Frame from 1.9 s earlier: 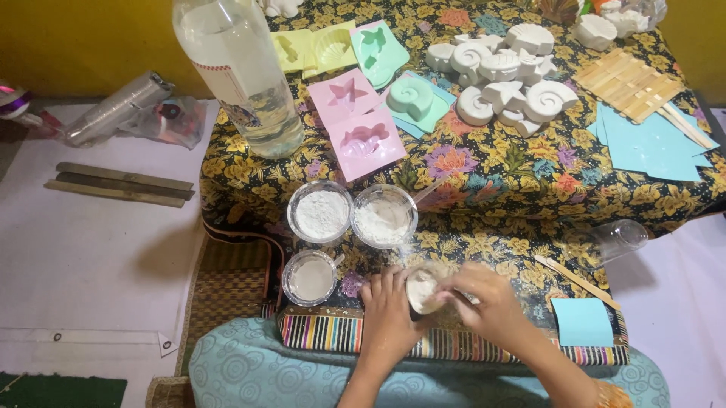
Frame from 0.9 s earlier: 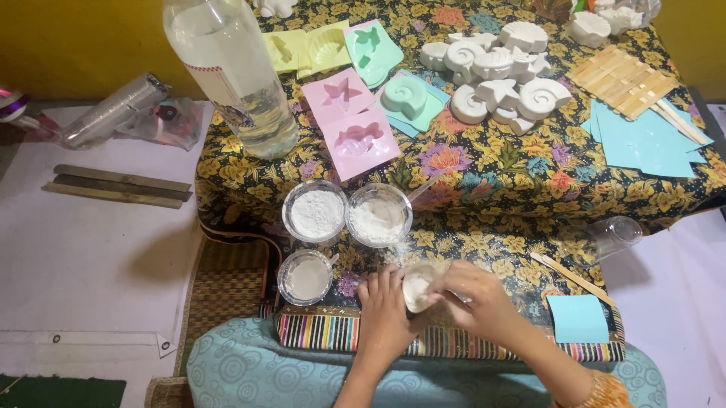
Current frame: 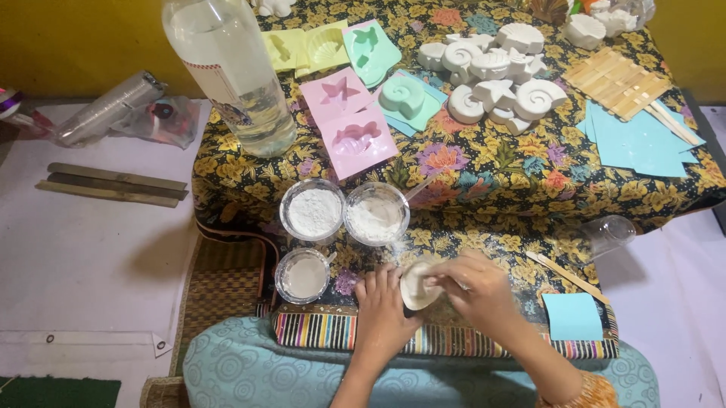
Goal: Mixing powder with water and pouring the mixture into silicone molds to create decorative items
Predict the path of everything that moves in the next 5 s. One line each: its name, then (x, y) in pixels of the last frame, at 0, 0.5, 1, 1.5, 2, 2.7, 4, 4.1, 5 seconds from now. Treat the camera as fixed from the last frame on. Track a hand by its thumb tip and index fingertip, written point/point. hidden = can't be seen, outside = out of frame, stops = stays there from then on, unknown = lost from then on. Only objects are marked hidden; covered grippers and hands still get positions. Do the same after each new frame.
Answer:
clear plastic spoon coated in paste: (433, 281) (441, 293) (438, 280) (445, 292) (440, 290) (444, 279) (444, 279) (444, 279) (432, 281)
clear plastic powder spoon: (417, 189) (417, 189) (417, 189) (417, 189) (417, 189) (406, 189) (466, 282) (462, 254) (421, 196)
right hand: (437, 280)/(429, 270) (430, 298)/(430, 296) (448, 281)/(443, 277) (454, 289)/(449, 290) (446, 289)/(437, 287) (410, 172)/(404, 180) (492, 286)/(472, 285) (498, 250)/(483, 258) (438, 282)/(429, 277)

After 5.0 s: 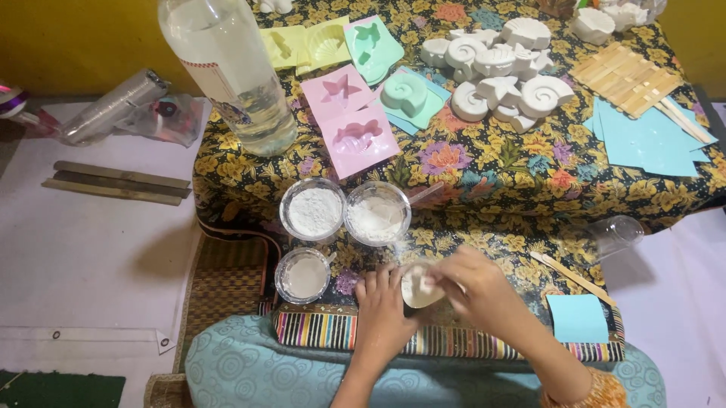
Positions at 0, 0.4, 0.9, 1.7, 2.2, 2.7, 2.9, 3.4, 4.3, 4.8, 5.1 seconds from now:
clear plastic spoon coated in paste: (433, 280) (431, 277) (438, 293) (439, 283) (437, 291) (434, 284) (432, 286) (439, 281) (439, 275) (428, 284) (446, 292)
left hand: (439, 317)/(401, 265) (431, 318)/(403, 268) (437, 314)/(405, 268) (439, 309)/(398, 267) (441, 309)/(403, 270) (438, 311)/(402, 266) (435, 312)/(404, 266) (427, 315)/(401, 268) (430, 310)/(402, 269) (445, 313)/(414, 272) (439, 313)/(416, 274)
right hand: (439, 280)/(430, 276) (438, 271)/(424, 268) (452, 296)/(441, 293) (451, 281)/(448, 280) (434, 291)/(426, 297) (440, 285)/(426, 282) (443, 282)/(433, 283) (447, 274)/(437, 274) (448, 272)/(438, 266) (425, 290)/(422, 287) (460, 288)/(455, 289)

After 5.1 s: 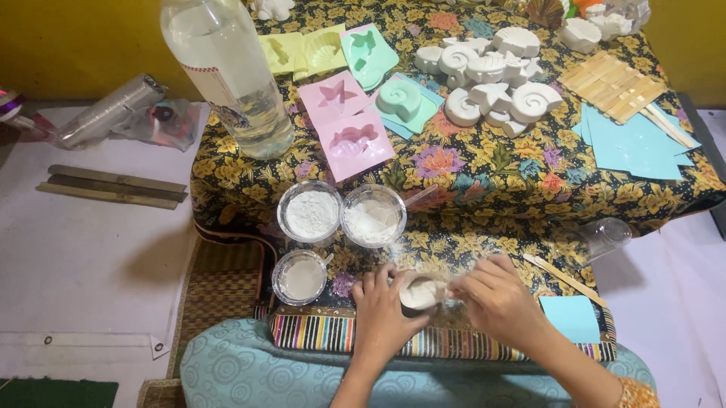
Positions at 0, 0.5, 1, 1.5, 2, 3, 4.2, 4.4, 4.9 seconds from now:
clear plastic spoon coated in paste: (442, 292) (434, 286) (443, 299) (432, 296) (441, 295) (432, 295) (430, 279) (426, 280) hidden
left hand: (436, 313)/(413, 275) (442, 315)/(410, 272) (443, 314)/(410, 273) (446, 319)/(409, 274) (443, 315)/(405, 274) (430, 319)/(409, 272) (429, 317)/(394, 268) (417, 306)/(396, 270) (409, 294)/(393, 255)
right hand: (457, 288)/(452, 289) (441, 277)/(437, 281) (445, 302)/(438, 300) (431, 296)/(422, 299) (454, 293)/(443, 298) (440, 306)/(434, 306) (433, 280)/(428, 273) (440, 273)/(421, 264) (321, 267)/(340, 257)

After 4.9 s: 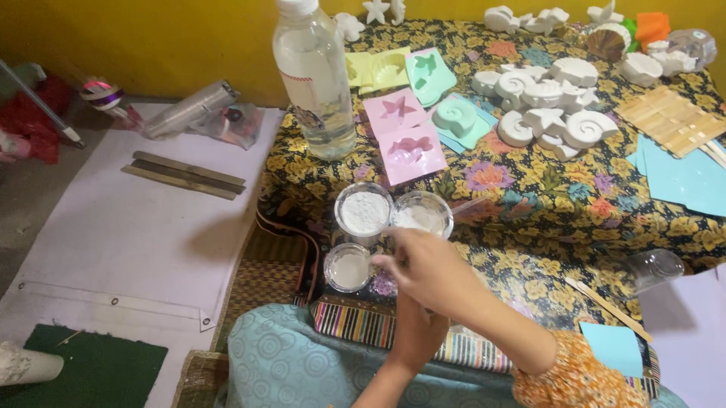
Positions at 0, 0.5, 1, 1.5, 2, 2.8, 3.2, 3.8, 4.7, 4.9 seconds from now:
wooden stirring stick: (369, 260) (362, 260) (375, 257) (371, 264) (374, 261) (373, 265) (375, 262) (372, 265) (436, 278) (439, 288)
left hand: (452, 299)/(440, 260) (446, 299)/(434, 267) (448, 298)/(439, 268) (448, 301)/(441, 271) (447, 301)/(440, 276) (448, 300)/(438, 273) (448, 302)/(443, 281) (448, 301)/(443, 279) (450, 270)/(449, 260) (446, 270)/(446, 258)
right hand: (375, 261)/(392, 255) (370, 264)/(358, 258) (389, 256)/(381, 257) (391, 252)/(382, 254) (393, 252)/(383, 254) (390, 253)/(379, 258) (396, 254)/(388, 258) (397, 260)/(387, 260) (541, 324)/(531, 324) (540, 310)/(531, 312)

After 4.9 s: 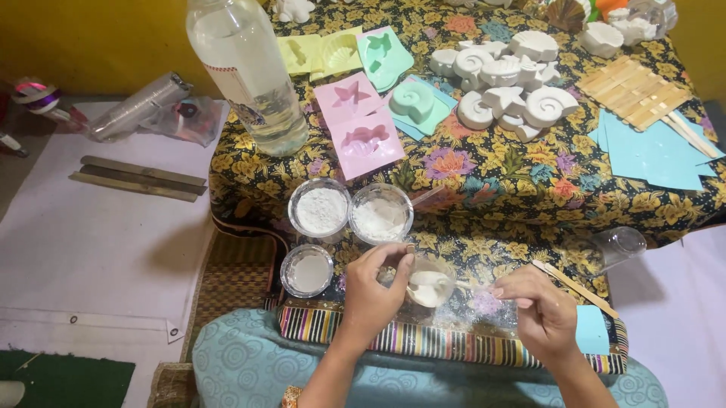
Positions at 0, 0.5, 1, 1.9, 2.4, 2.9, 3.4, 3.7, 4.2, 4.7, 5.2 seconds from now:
clear plastic spoon coated in paste: (467, 286) (455, 296) (454, 299) (458, 313) (461, 297) (460, 302) (462, 308) (452, 308) (462, 296) (465, 295) (470, 289)
wooden stirring stick: (408, 278) (412, 269) (415, 271) (425, 319) (428, 317) (412, 298) (408, 283) (410, 283) (406, 277) (408, 277) (415, 285)
left hand: (410, 261)/(410, 249) (408, 261)/(406, 247) (408, 264)/(407, 250) (420, 352)/(428, 339) (423, 342)/(433, 333) (405, 316)/(402, 301) (400, 282)/(391, 282) (403, 279)/(393, 277) (399, 274)/(391, 272) (397, 272)/(389, 272) (406, 299)/(406, 285)
right hand: (508, 295)/(499, 298) (499, 301)/(485, 305) (499, 297)/(482, 303) (509, 354)/(498, 340) (516, 328)/(507, 322) (508, 337)/(496, 330) (514, 321)/(506, 321) (479, 320)/(472, 321) (514, 298)/(508, 307) (534, 311)/(523, 309) (540, 297)/(528, 297)

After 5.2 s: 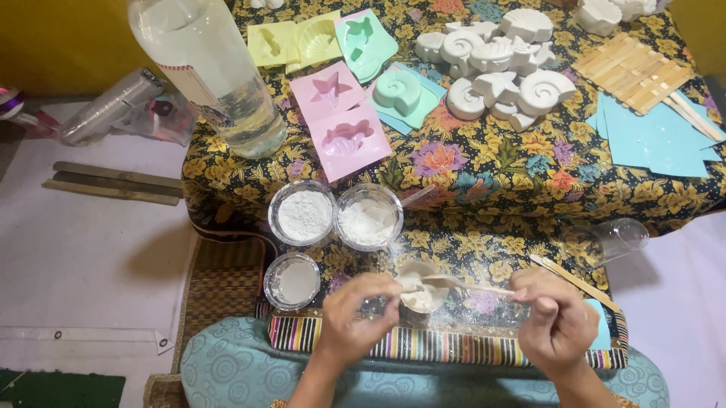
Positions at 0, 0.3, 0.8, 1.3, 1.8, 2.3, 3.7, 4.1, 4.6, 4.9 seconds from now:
small mixing cup of white paste: (421, 287) (421, 287) (421, 287) (421, 287) (421, 287) (420, 286) (421, 272) stops
clear plastic spoon coated in paste: (465, 286) (447, 296) (449, 294) (439, 298) (439, 300) (429, 295) (444, 268) stops
wooden stirring stick: (406, 287) (406, 299) (391, 293) (249, 281) (282, 275) stops
yellow silicone shell mold: (316, 39) (316, 39) (316, 39) (316, 39) (316, 39) (316, 39) (316, 39) (322, 41) (315, 26) outside
left hand: (398, 301)/(396, 287) (405, 321)/(407, 302) (391, 306)/(379, 299) (222, 291)/(204, 296) (266, 305)/(236, 288) (435, 309)/(401, 256) (433, 301)/(402, 252) (432, 295)/(406, 253) (437, 298)/(407, 251) (432, 295)/(409, 250)
right hand: (536, 296)/(524, 295) (479, 295)/(469, 301) (478, 311)/(471, 314) (449, 300)/(445, 299) (451, 308)/(447, 299) (446, 306)/(435, 310) (344, 67)/(349, 57) (325, 9)/(352, 1) outside outside

